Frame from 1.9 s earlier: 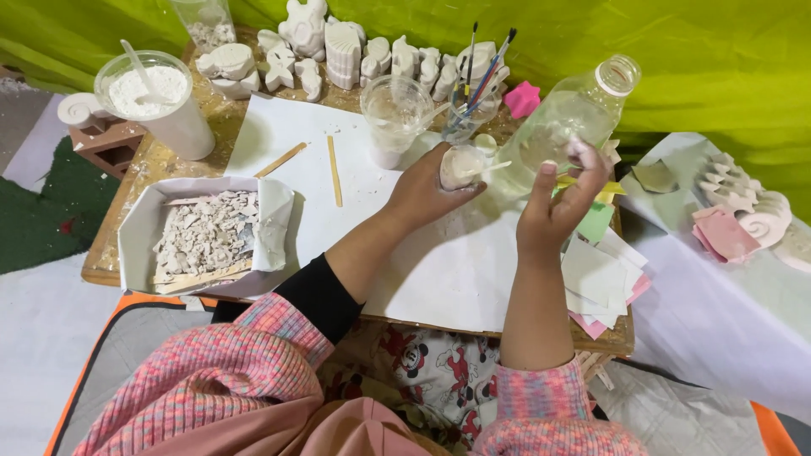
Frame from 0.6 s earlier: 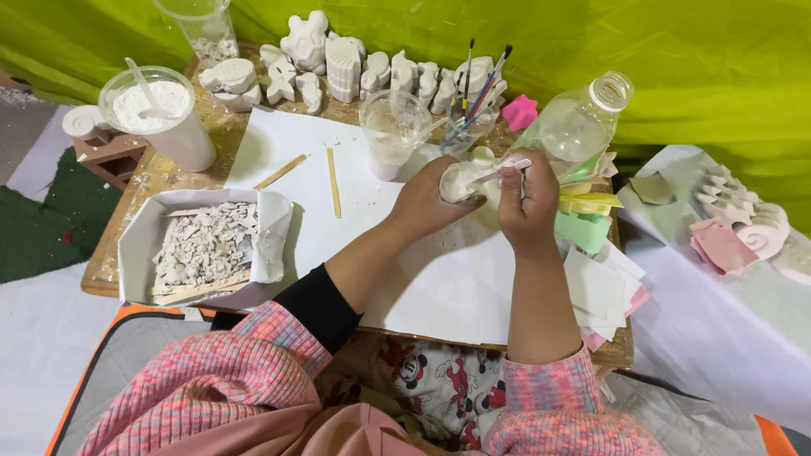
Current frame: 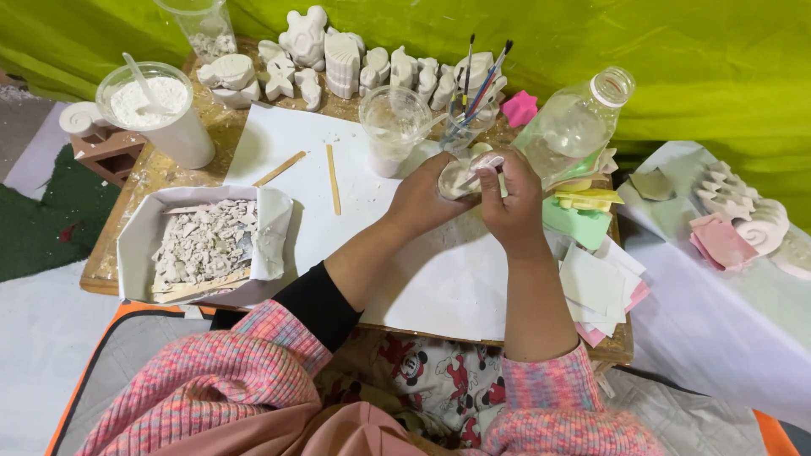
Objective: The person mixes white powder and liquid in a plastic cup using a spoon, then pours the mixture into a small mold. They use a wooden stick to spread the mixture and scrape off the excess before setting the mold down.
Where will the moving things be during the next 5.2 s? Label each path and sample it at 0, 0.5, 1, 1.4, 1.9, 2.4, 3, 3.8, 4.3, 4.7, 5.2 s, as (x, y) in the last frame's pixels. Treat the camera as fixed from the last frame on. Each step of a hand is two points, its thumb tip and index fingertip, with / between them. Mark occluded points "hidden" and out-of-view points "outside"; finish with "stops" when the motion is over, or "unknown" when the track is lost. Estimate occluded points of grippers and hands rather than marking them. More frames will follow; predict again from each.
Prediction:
small plastic spoon: (480, 167) (481, 166) (477, 165) (481, 162) (470, 168) (474, 167) (488, 165) (483, 167) (461, 179) (469, 172) (472, 170)
right hand: (481, 164)/(475, 166) (487, 164)/(484, 157) (464, 169)/(479, 158) (473, 167)/(485, 157) (459, 168)/(469, 164) (468, 163)/(478, 160) (481, 164)/(488, 158) (476, 165)/(485, 161) (452, 176)/(456, 174) (462, 170)/(467, 165) (463, 171)/(472, 167)

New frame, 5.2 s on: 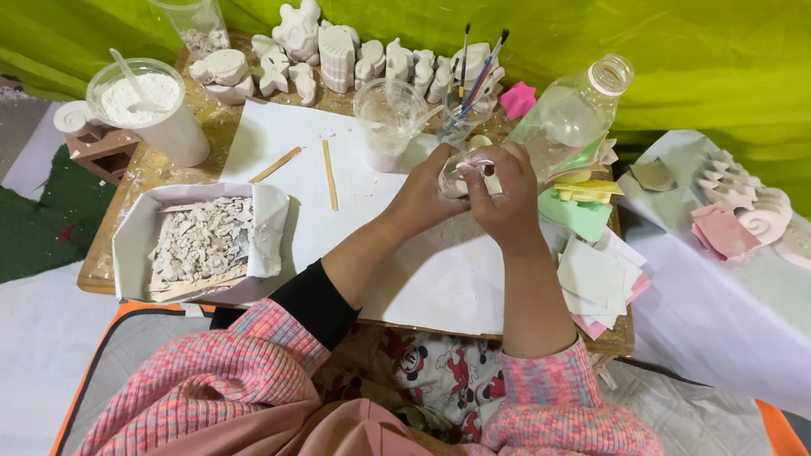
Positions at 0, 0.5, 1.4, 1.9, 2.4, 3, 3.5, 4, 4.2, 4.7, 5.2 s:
small plastic spoon: (469, 165) (489, 158) (479, 156) (484, 162) (469, 165) (480, 160) (476, 165) (467, 165) (477, 163) (482, 160) (486, 158)
left hand: (485, 200)/(463, 165) (482, 196)/(465, 161) (478, 196)/(466, 160) (473, 194)/(462, 161) (468, 197)/(463, 162) (468, 191)/(458, 158) (465, 188)/(453, 157) (471, 190)/(460, 158) stops
right hand: (460, 166)/(469, 162) (485, 154)/(492, 151) (471, 155)/(483, 153) (477, 159)/(484, 158) (460, 165)/(469, 161) (478, 154)/(486, 153) (468, 165)/(477, 161) (458, 166)/(466, 163) (468, 162)/(477, 162) (474, 157)/(482, 156) (481, 154)/(492, 151)

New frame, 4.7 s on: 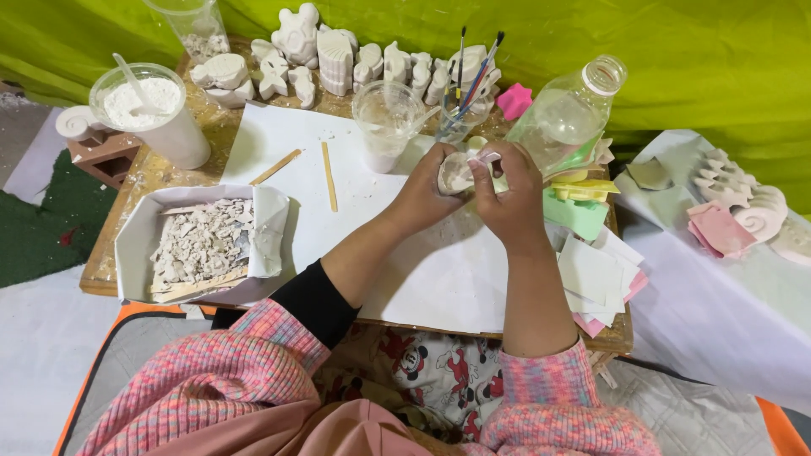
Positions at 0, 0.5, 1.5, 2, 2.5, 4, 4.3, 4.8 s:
right hand: (470, 157)/(479, 157) (478, 155)/(488, 152) (464, 157)/(472, 153) (473, 157)/(481, 152) (460, 166)/(465, 162) (458, 171)/(466, 169) (465, 157)/(468, 155) (466, 166)/(474, 164)

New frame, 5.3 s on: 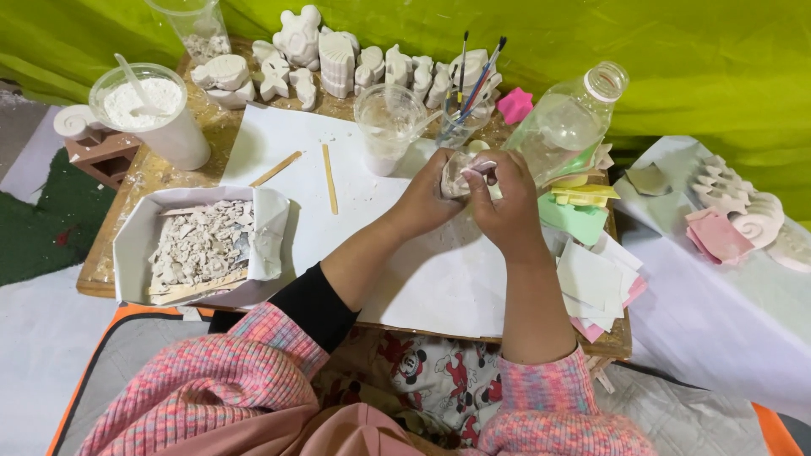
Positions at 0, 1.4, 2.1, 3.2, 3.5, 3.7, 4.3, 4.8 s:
right hand: (465, 169)/(472, 166) (466, 166)/(472, 166) (469, 166)/(465, 168) (466, 168)/(468, 170) (483, 159)/(483, 160) (468, 165)/(471, 168) (487, 159)/(491, 161) (463, 171)/(468, 170)

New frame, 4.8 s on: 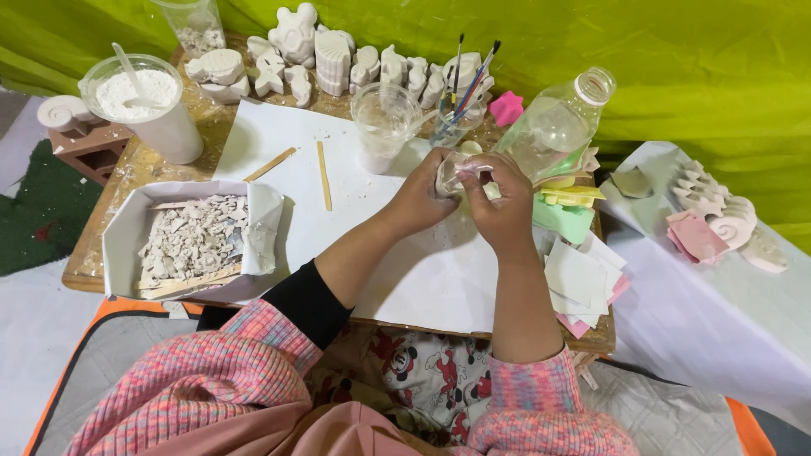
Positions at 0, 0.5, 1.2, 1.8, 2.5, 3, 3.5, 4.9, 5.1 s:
small plastic spoon: (466, 170) (462, 171) (468, 169) (487, 165) (479, 166) (476, 169) (478, 169) (473, 173) (457, 171)
right hand: (457, 170)/(462, 170) (454, 166)/(456, 168) (462, 165)/(463, 167) (484, 157)/(487, 158) (472, 160)/(473, 163) (471, 162)/(469, 164) (472, 163)/(471, 164) (466, 167)/(467, 169) (451, 170)/(452, 171)

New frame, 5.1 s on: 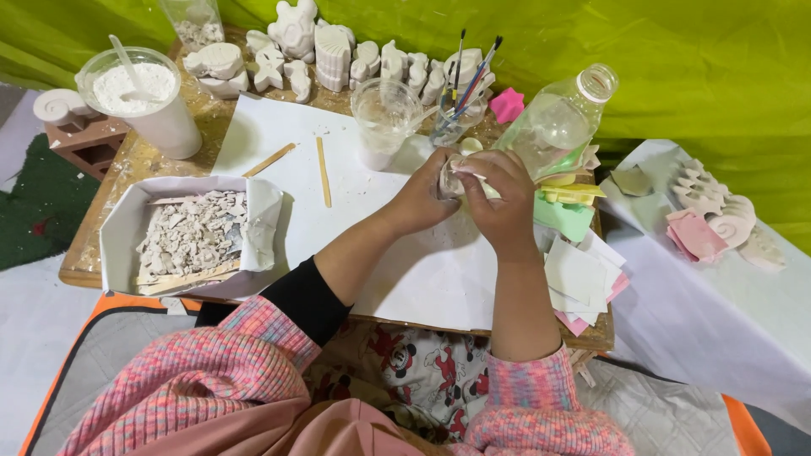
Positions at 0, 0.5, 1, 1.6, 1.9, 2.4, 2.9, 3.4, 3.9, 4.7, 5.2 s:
small plastic spoon: (460, 168) (470, 167) (466, 171) (471, 173) (474, 164) (479, 162) (490, 165) (480, 169) (488, 159) (475, 167) (475, 167)
right hand: (454, 167)/(455, 168) (463, 164)/(463, 164) (459, 167)/(460, 167) (461, 170)/(464, 173) (467, 161)/(465, 161) (470, 158)/(471, 159) (485, 158)/(487, 160) (471, 161)/(470, 163) (482, 155)/(483, 152) (466, 161)/(466, 158) (465, 161)/(464, 159)

